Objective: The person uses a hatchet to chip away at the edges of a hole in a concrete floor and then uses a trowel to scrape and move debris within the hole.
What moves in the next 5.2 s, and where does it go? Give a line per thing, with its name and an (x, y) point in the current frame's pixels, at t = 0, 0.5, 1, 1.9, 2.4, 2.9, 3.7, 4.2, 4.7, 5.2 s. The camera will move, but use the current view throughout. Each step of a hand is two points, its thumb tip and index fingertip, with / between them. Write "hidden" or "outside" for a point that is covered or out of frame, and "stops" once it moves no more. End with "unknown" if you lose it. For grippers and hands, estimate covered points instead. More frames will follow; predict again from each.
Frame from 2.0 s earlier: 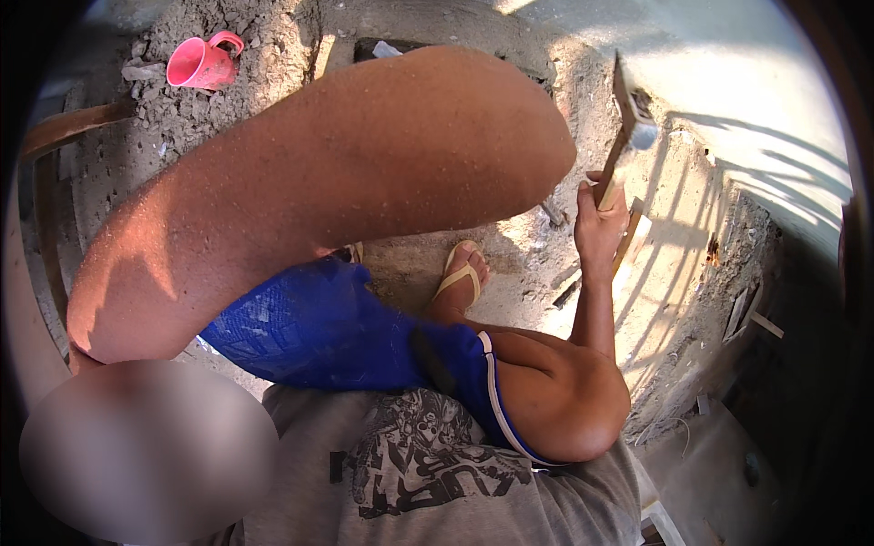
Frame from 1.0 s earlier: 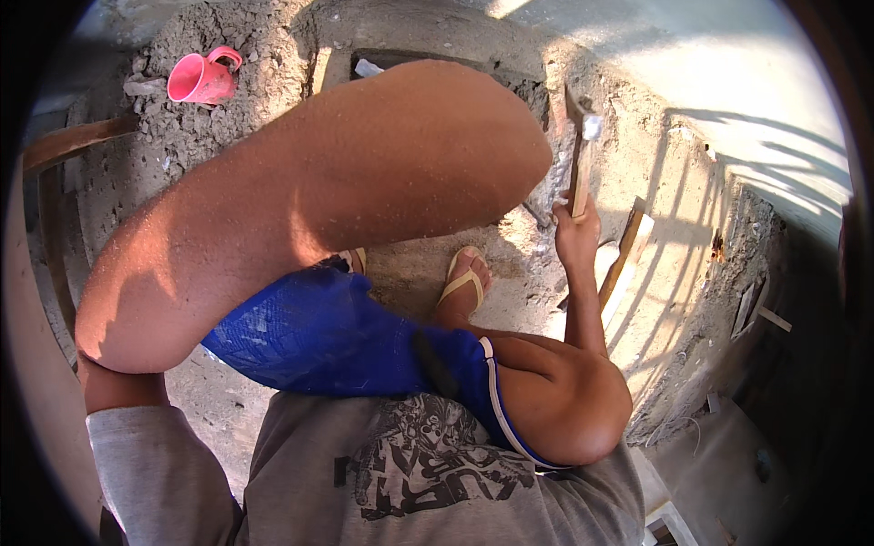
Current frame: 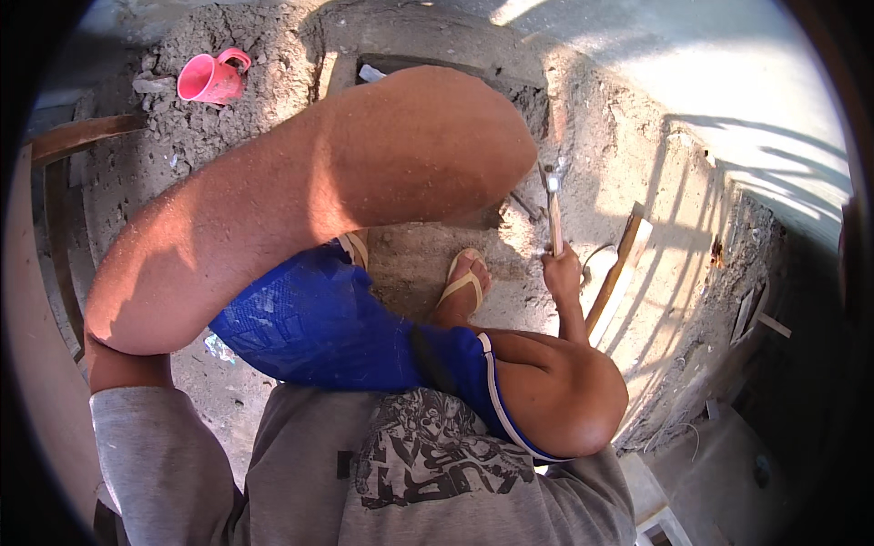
wooden-handled hatchet: (553, 206) (561, 239) (569, 245) (569, 216) (494, 248) (576, 242) (661, 196) (600, 205) (539, 275) (499, 264)
metal chisel: (519, 201) (543, 208) (553, 211) (532, 202) (500, 176) (511, 179) (516, 185) (537, 199) (517, 194) (488, 210)
left hand: (501, 181)/(516, 173) (491, 180)/(494, 170) (494, 178)/(494, 172) (495, 175)/(496, 167) (448, 152)/(476, 154) (465, 155)/(488, 152) (474, 174)/(479, 164) (483, 173)/(487, 166) (476, 167)/(483, 167) (448, 194)/(472, 191)
right hand: (555, 259)/(558, 255) (549, 264)/(552, 263) (550, 272)/(552, 275) (555, 243)/(561, 241) (509, 287)/(515, 279) (549, 277)/(554, 274) (599, 219)/(600, 218) (565, 243)/(568, 241) (527, 312)/(531, 310) (492, 304)/(498, 300)

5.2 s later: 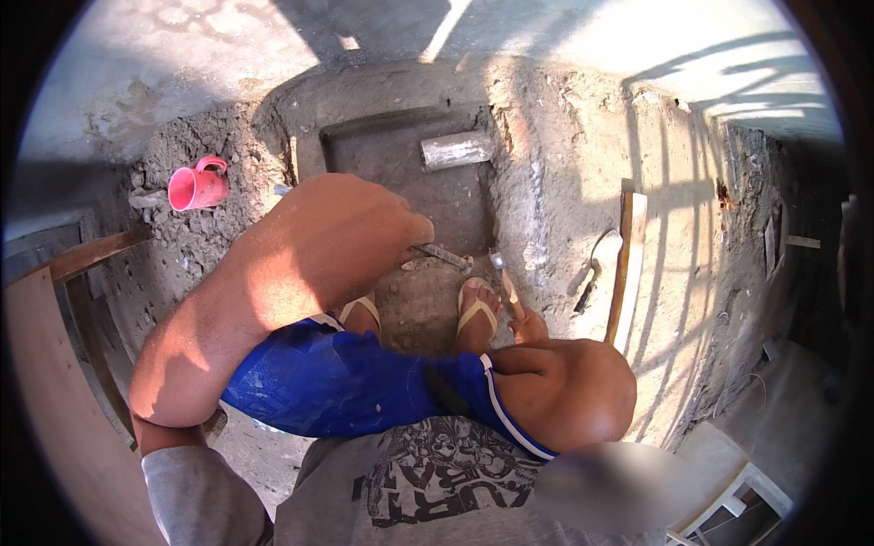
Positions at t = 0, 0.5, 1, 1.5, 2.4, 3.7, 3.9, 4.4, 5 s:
wooden-handled hatchet: (507, 284) (504, 277) (486, 276) (472, 265) (473, 275) (409, 152) (348, 190) (387, 156) (505, 142)
metal chisel: (432, 250) (433, 245) (415, 269) (401, 271) (407, 248) (433, 307) (453, 384) (405, 355) (413, 356)
left hand: (392, 248)/(413, 238) (399, 244)/(417, 234) (377, 266)/(403, 255) (379, 277)/(395, 264) (391, 257)/(411, 241) (418, 320)/(427, 299) (416, 390)/(425, 372) (424, 404)/(431, 386) (443, 413)/(433, 402)
right hand: (510, 323)/(515, 318) (503, 318)/(509, 312) (495, 316)/(501, 309) (468, 337)/(473, 331) (471, 324)/(477, 318) (455, 190)/(463, 176) (424, 158)/(419, 142) (454, 162)/(458, 148) (507, 183)/(513, 181)

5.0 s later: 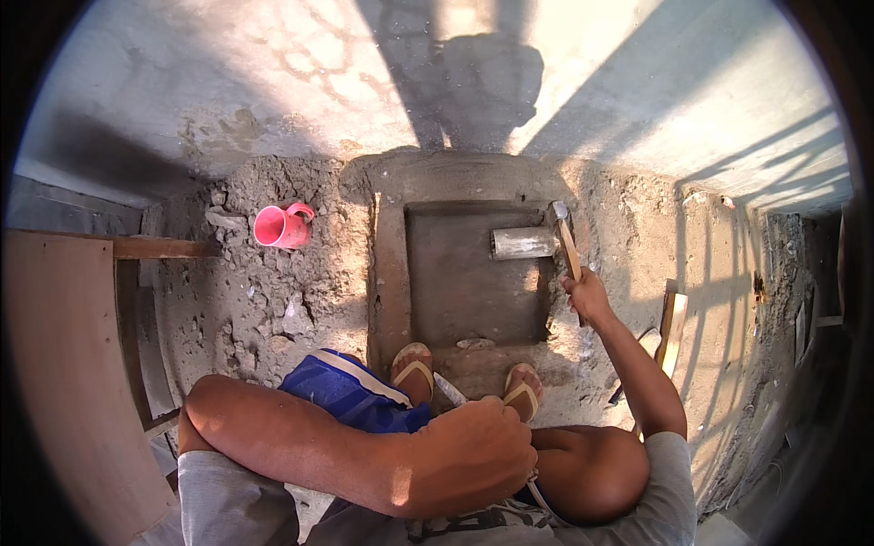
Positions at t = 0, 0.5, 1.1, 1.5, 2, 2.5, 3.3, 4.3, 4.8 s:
wooden-handled hatchet: (567, 242) (483, 263) (451, 189) (416, 255) (411, 241) (427, 238) (370, 229) (397, 230) (426, 223)
metal chisel: (481, 423) (497, 435) (418, 462) (431, 450) (458, 418) (460, 419) (434, 443) (453, 445) (456, 449)
left hand: (496, 472)/(491, 462) (502, 502)/(494, 494) (491, 510)/(480, 497) (467, 474)/(467, 460) (490, 444)/(484, 434) (486, 446)/(480, 437) (493, 468)/(484, 459) (496, 468)/(490, 459) (500, 472)/(494, 461)
right hand: (564, 279)/(569, 278) (522, 279)/(527, 269) (477, 210)/(477, 206) (449, 239)/(445, 230) (444, 228)/(441, 218) (453, 233)/(450, 222) (426, 227)/(425, 216) (450, 228)/(447, 220) (478, 224)/(475, 216)

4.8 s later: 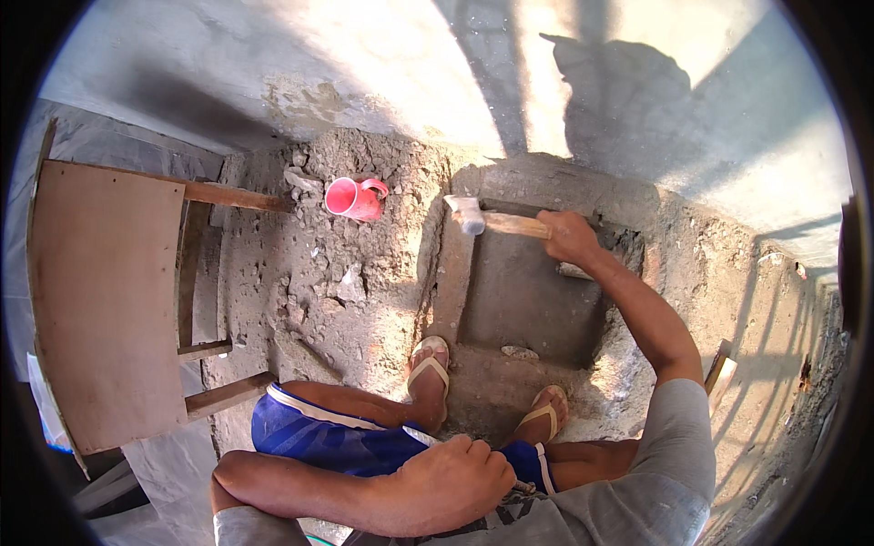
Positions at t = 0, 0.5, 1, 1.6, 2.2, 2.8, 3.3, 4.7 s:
wooden-handled hatchet: (500, 222) (489, 223) (487, 211) (448, 234) (456, 251) (510, 200) (525, 201) (459, 254)
metal chisel: (451, 452) (461, 470) (457, 472) (462, 461) (455, 462) (455, 464) (457, 456) (459, 455)
left hand: (482, 488)/(480, 475) (490, 505)/(488, 492) (489, 510)/(486, 495) (487, 502)/(480, 487) (482, 502)/(476, 487) (483, 503)/(478, 490) (480, 492)/(477, 477) (485, 497)/(481, 481)
right hand: (550, 235)/(549, 227) (535, 241)/(535, 234) (535, 228)/(532, 223) (499, 229)/(498, 220) (499, 222)/(492, 211) (537, 212)/(534, 207) (544, 218)/(544, 211) (509, 239)/(511, 230)

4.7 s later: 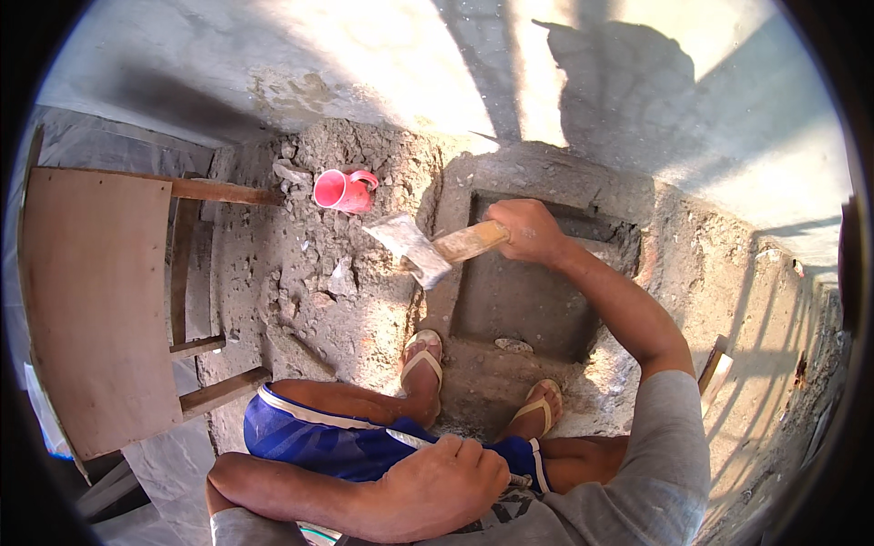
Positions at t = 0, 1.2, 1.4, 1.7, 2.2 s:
wooden-handled hatchet: (453, 247) (588, 199) (517, 222) (608, 206) (611, 211)
metal chisel: (452, 457) (460, 460) (464, 463) (473, 448) (471, 454)
left hand: (477, 500)/(474, 484) (483, 494)/(483, 481) (479, 494)/(485, 482) (486, 483)/(486, 470) (478, 488)/(487, 475)
right hand: (506, 231)/(508, 222) (612, 228)/(615, 224) (565, 235)/(567, 226) (614, 235)/(616, 229) (620, 240)/(620, 227)

